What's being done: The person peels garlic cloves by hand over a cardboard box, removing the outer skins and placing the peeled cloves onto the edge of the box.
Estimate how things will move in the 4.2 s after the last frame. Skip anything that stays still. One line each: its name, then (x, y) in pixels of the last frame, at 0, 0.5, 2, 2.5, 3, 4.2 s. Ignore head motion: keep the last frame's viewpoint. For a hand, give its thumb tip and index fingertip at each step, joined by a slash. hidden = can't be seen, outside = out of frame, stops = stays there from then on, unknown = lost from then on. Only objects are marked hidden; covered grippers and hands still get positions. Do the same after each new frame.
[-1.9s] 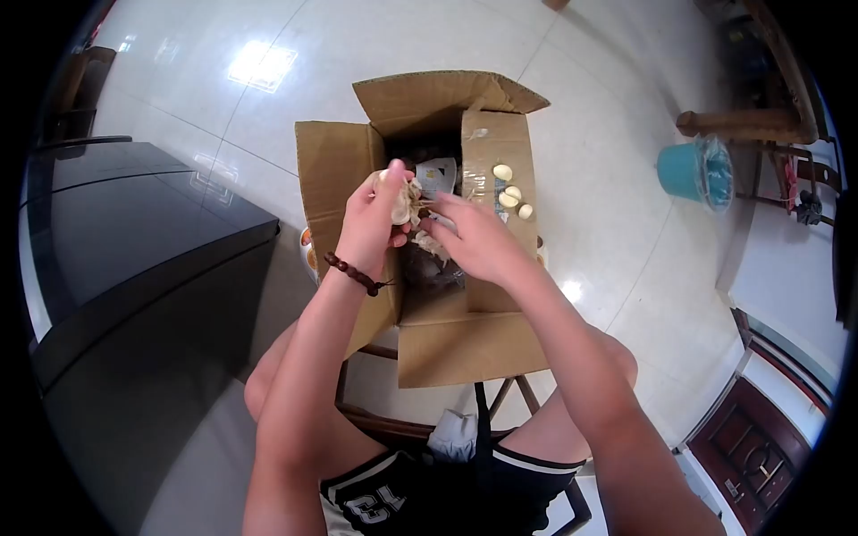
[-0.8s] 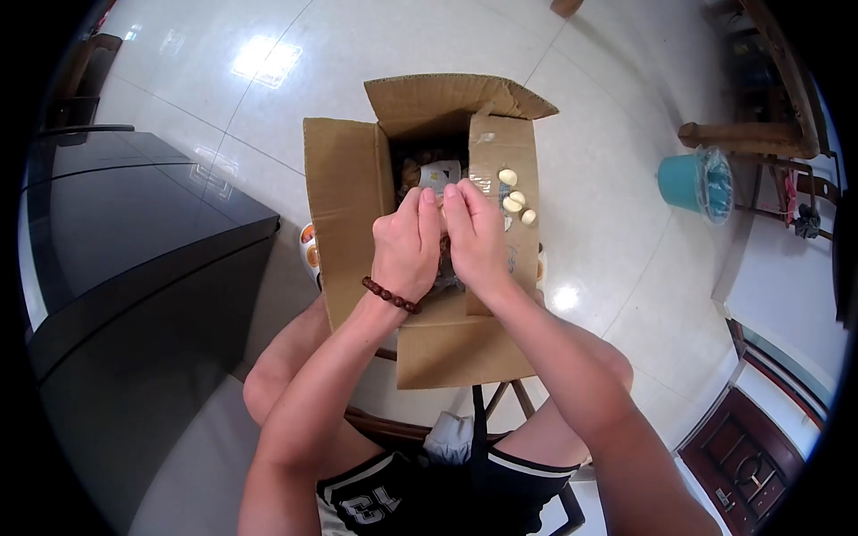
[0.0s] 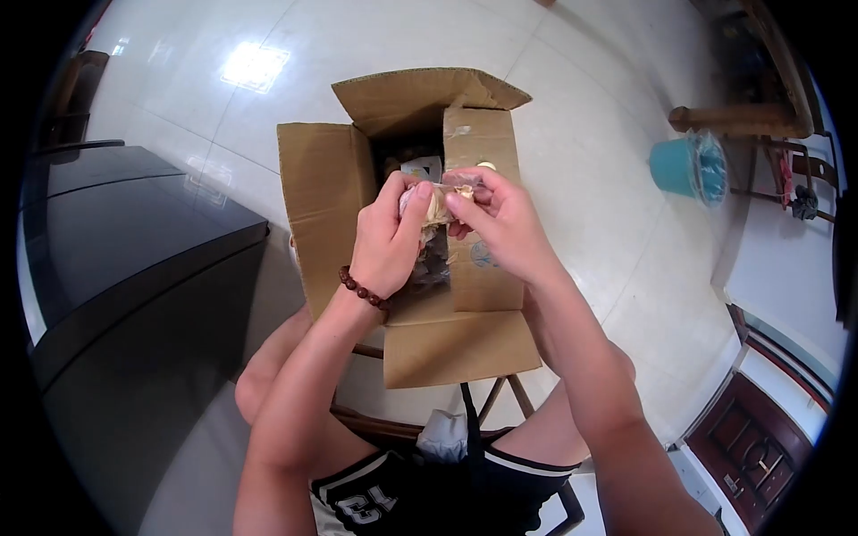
garlic bulb cluster: (434, 205) (467, 229) (385, 184) (371, 203) hidden hidden
garlic bulb half with papery skin: (464, 192) (524, 204) hidden hidden hidden hidden
left hand: (426, 185)/(425, 199) (470, 223)/(464, 230) (378, 172)/(399, 162) (395, 182)/(391, 207) (390, 175)/(408, 207) (373, 174)/(375, 222)
right hand: (450, 196)/(448, 188) (511, 206)/(511, 195) (396, 180)/(393, 177) (401, 191)/(402, 171) (397, 182)/(410, 186) (414, 168)/(424, 208)

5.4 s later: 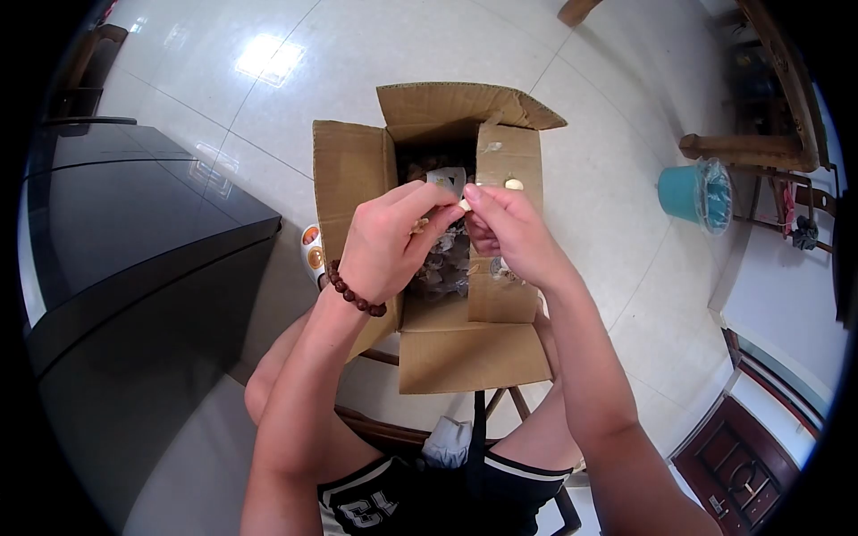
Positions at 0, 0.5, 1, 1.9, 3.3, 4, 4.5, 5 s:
garlic bulb cluster: (420, 225) hidden hidden (414, 224) (457, 237) (533, 209) (522, 208) (523, 241)
slender garlic clove: (465, 204) (464, 203) (463, 203) (455, 196) hidden hidden hidden (456, 246)
left hand: (454, 212)/(448, 198) (453, 209)/(443, 224) (447, 197)/(450, 223) (450, 200)/(448, 196) (436, 183)/(478, 210) (443, 298)/(444, 290) (450, 284)/(449, 276) (448, 240)/(454, 242)
right hand: (469, 186)/(474, 225) (463, 202)/(471, 243) (460, 218)/(463, 228) (464, 191)/(463, 195) (456, 256)/(458, 224) (522, 222)/(535, 196) (514, 221)/(525, 194) (518, 249)/(513, 240)

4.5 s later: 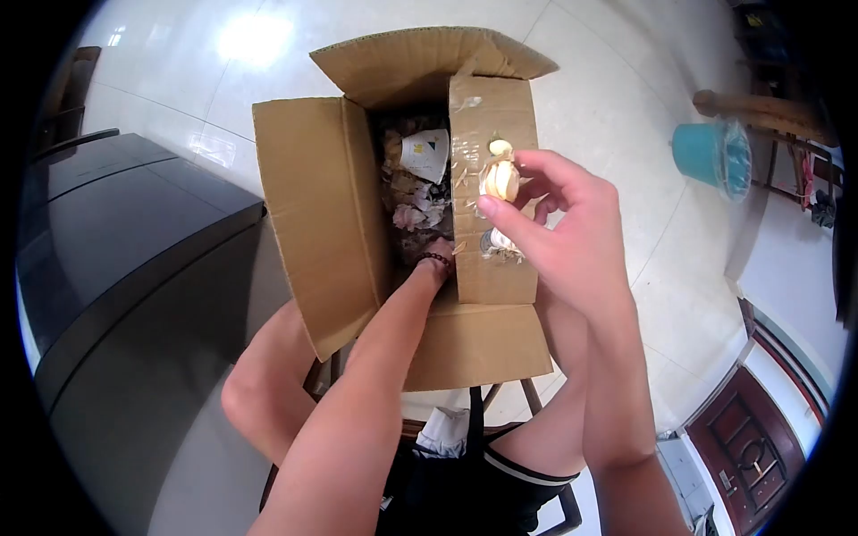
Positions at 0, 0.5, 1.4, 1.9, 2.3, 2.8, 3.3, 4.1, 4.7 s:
garlic bulb cluster: (501, 181) (508, 223) (490, 188) (490, 204) hidden hidden hidden hidden hidden
slender garlic clove: hidden (421, 235) (432, 222) (436, 207) (428, 201) (413, 182) (397, 173) (398, 179) (380, 164)
left hand: (446, 261)/(445, 252) (408, 229)/(419, 229) (421, 230)/(422, 208) (419, 202)/(428, 202) (380, 183)/(394, 187) (391, 189)/(414, 177) (383, 178)/(406, 164) (382, 183)/(397, 168) (351, 162)/(369, 155)
right hand: (489, 200)/(506, 160) (501, 236)/(495, 223) (506, 193)/(497, 175) (481, 178)/(485, 153) (417, 218)/(419, 189) (412, 196)/(411, 170) (414, 175)/(406, 161) (416, 191)/(399, 159) (418, 200)/(411, 191)

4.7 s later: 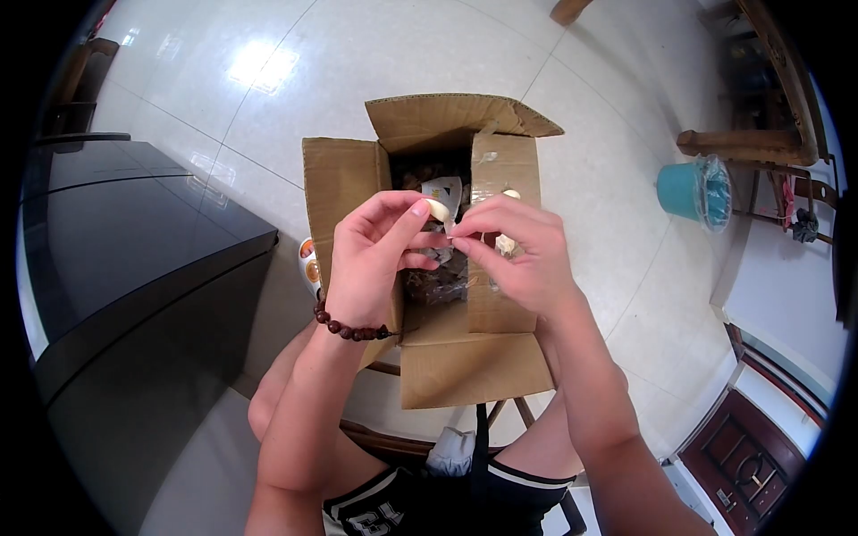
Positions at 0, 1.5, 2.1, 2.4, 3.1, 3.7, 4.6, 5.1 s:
slender garlic clove: (437, 209) (449, 217) (437, 207) (443, 216) (449, 220) (448, 218) (458, 213) (459, 211)
left hand: (417, 206)/(427, 201) (436, 214)/(442, 211) (420, 203)/(426, 203) (424, 206)/(427, 211) (428, 211)/(436, 217) (431, 212)/(436, 215) (440, 217)/(444, 218) (442, 219)/(442, 220)
right hand: (464, 238)/(462, 231) (461, 226)/(457, 214) (470, 224)/(470, 211) (453, 244)/(453, 206) (459, 225)/(456, 215) (465, 222)/(458, 213) (474, 214)/(479, 208) (467, 223)/(474, 210)

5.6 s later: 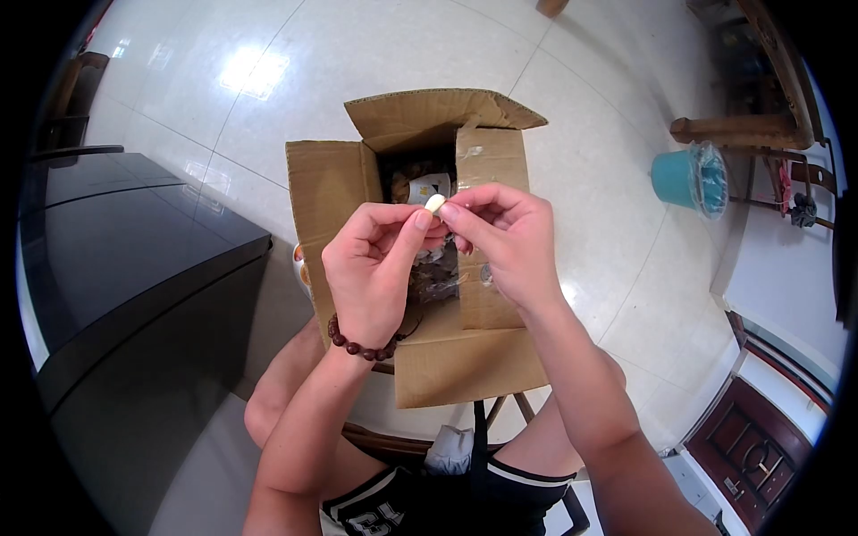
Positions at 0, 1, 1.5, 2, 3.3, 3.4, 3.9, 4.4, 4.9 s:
garlic bulb cluster: hidden hidden hidden (494, 236) (440, 219) (430, 215) (421, 202) (414, 213) (416, 283)
slender garlic clove: (434, 204) (443, 210) (448, 219) (514, 206) hidden hidden hidden hidden hidden
left hand: (420, 215)/(422, 213) (424, 220)/(425, 212) (431, 231)/(428, 223) (409, 270)/(416, 238) (440, 223)/(443, 204) (429, 219)/(437, 205) (408, 204)/(413, 198) (389, 188)/(397, 223) (401, 254)/(419, 274)
right hand: (448, 206)/(446, 204) (474, 214)/(468, 209) (448, 226)/(442, 216) (522, 206)/(523, 197) (454, 223)/(448, 205) (439, 224)/(436, 199) (420, 207)/(421, 202) (415, 218)/(407, 208) (417, 261)/(424, 256)

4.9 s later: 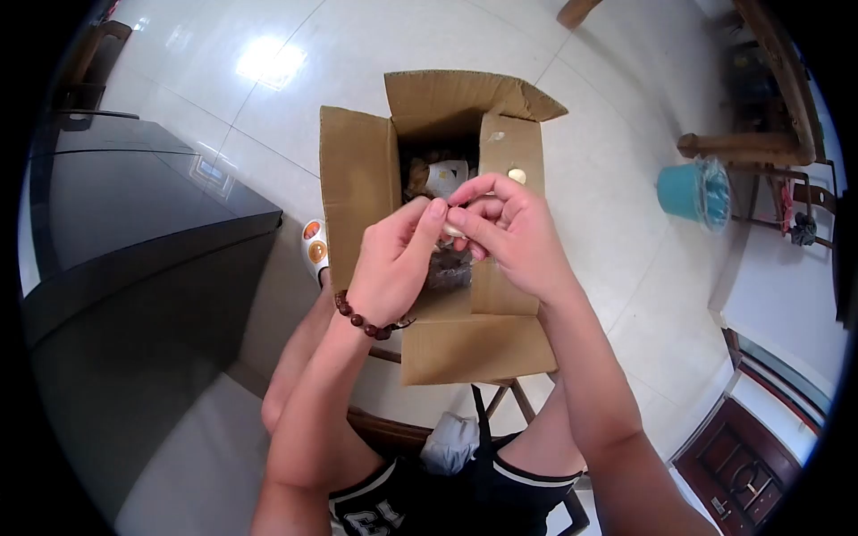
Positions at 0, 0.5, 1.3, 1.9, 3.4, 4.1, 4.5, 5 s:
garlic bulb cluster: (444, 237) (455, 263) (455, 249) (456, 239) (425, 226) (437, 231) (428, 229) (436, 223)
pale garlic clove: (453, 229) (456, 228) (462, 227) (464, 219) (465, 198) (465, 205) (478, 198) (469, 198)
left hand: (436, 202)/(447, 230) (449, 211)/(461, 239) (448, 200)/(463, 247) (459, 196)/(459, 223) (466, 205)/(468, 183) (465, 227)/(462, 195) (469, 208)/(461, 210) (468, 201)/(462, 202)
right hand: (451, 210)/(456, 208) (465, 226)/(473, 236) (474, 213)/(477, 236) (476, 205)/(476, 219) (486, 187)/(487, 191) (466, 212)/(470, 206) (489, 183)/(490, 191) (484, 193)/(480, 218)

